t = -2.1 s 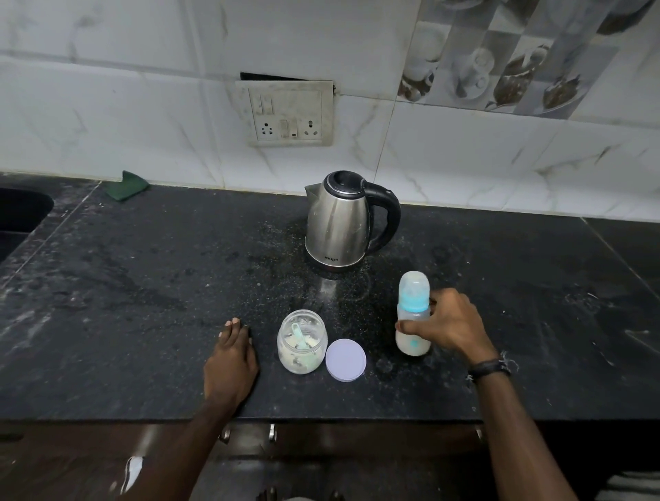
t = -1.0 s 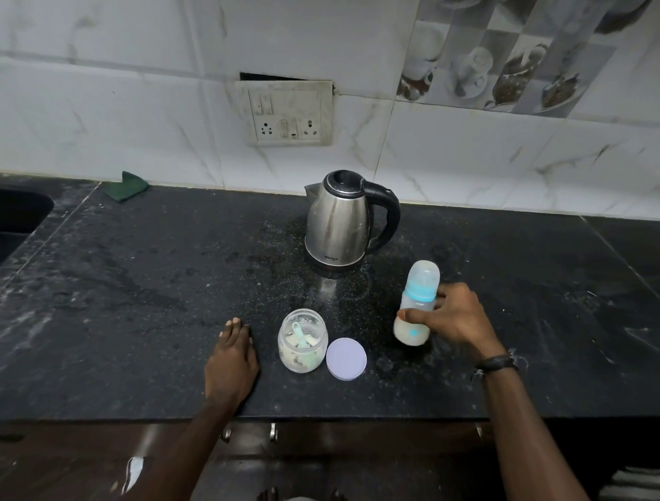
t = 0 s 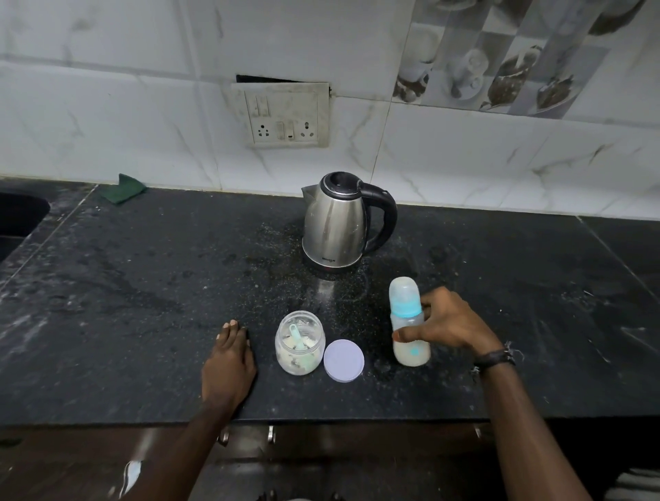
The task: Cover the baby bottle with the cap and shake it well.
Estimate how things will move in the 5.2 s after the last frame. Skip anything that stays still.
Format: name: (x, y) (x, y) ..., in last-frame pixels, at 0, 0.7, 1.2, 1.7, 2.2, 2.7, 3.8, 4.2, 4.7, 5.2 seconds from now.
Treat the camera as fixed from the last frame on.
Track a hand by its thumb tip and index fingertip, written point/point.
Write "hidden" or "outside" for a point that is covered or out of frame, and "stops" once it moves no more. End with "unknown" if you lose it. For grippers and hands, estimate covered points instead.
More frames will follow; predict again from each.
right hand: (394, 337)/(406, 323) (383, 333)/(405, 322) (384, 334)/(402, 323) (388, 341)/(399, 323) (391, 327)/(409, 319) (395, 324)/(410, 311) (400, 336)/(400, 314) (386, 331)/(395, 312) (385, 336)/(393, 320) (392, 331)/(399, 318)

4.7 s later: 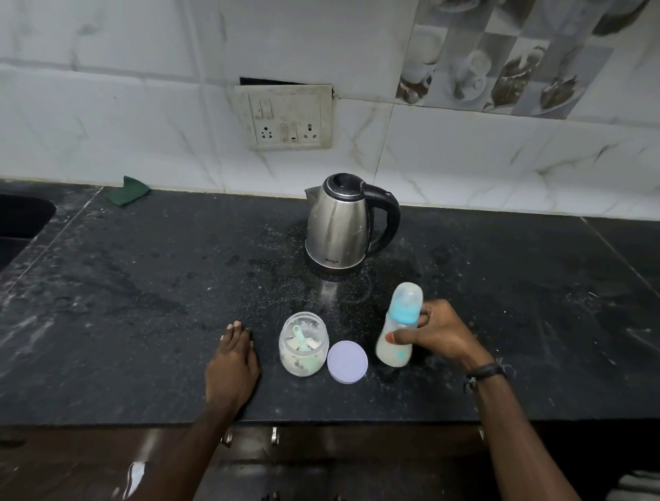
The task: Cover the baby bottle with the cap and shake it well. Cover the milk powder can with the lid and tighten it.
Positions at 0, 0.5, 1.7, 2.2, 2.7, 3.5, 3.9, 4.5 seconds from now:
baby bottle with blue collar: (400, 324) (405, 316) (415, 309) (421, 308) (398, 267) (370, 268) stops
left hand: (249, 350)/(246, 334) (248, 350)/(247, 334) (248, 352)/(247, 337) (249, 352)/(247, 336) (248, 350)/(247, 335) (248, 348)/(247, 334) (242, 343)/(243, 329) (321, 377)/(279, 318)
right hand: (389, 338)/(397, 321) (395, 333)/(402, 319) (398, 322)/(409, 304) (408, 323)/(414, 306) (382, 280)/(400, 264) (354, 281)/(374, 267) (375, 302)/(389, 291) (337, 387)/(342, 341)

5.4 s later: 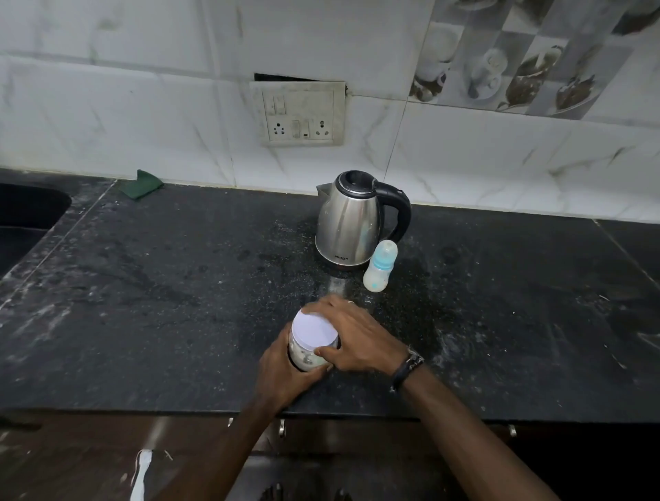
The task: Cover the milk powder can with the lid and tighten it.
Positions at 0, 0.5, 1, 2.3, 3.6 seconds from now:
clear milk powder jar: (310, 348) (306, 348) (308, 348) (309, 351) (331, 273)
round lavender lid: (315, 329) (305, 327) (306, 328) (303, 342) (333, 256)
left hand: (330, 368)/(300, 321) (330, 368)/(301, 325) (331, 365)/(304, 322) (331, 369)/(303, 325) (350, 291)/(322, 255)
right hand: (320, 348)/(305, 309) (312, 346)/(283, 314) (310, 296)/(324, 305) (294, 305)/(320, 304) (345, 292)/(357, 316)

